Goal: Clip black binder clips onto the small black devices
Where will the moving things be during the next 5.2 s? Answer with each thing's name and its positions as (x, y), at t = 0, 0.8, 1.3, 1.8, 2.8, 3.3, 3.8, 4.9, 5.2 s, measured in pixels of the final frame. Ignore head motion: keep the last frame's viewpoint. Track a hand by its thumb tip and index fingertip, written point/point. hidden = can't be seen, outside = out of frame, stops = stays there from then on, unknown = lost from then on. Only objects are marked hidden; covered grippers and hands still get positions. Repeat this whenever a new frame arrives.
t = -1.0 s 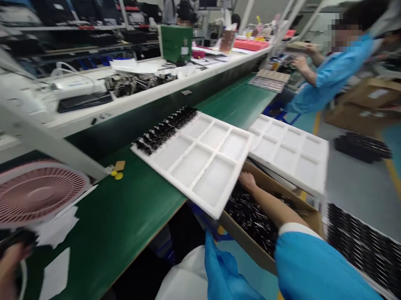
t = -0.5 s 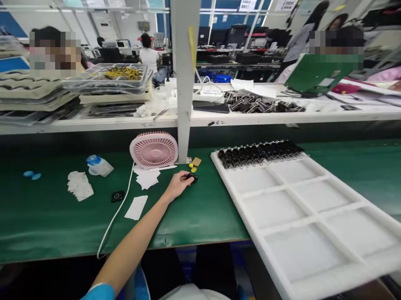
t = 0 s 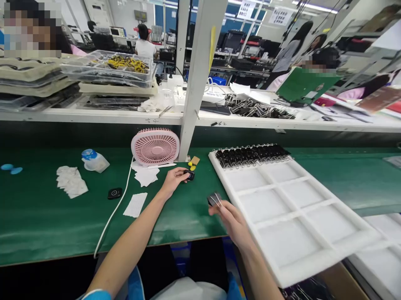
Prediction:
small black device: (189, 175) (189, 179) (184, 174) (191, 171) (187, 173) (187, 179) (179, 182) (183, 187) (182, 185)
black binder clip: (214, 200) (195, 180) (189, 176) (187, 177) (185, 182) (183, 185) (172, 182) stops
left hand: (191, 174)/(189, 172) (192, 176)/(189, 173) (191, 174)/(189, 169) (195, 172)/(192, 168) (192, 174)/(188, 169) (143, 205)/(141, 195) (182, 181)/(180, 176) (184, 186)/(185, 180) (184, 186)/(185, 181)
right hand: (216, 201)/(212, 202) (203, 180)/(198, 179) (205, 197)/(203, 186) (317, 279)/(310, 276) unknown

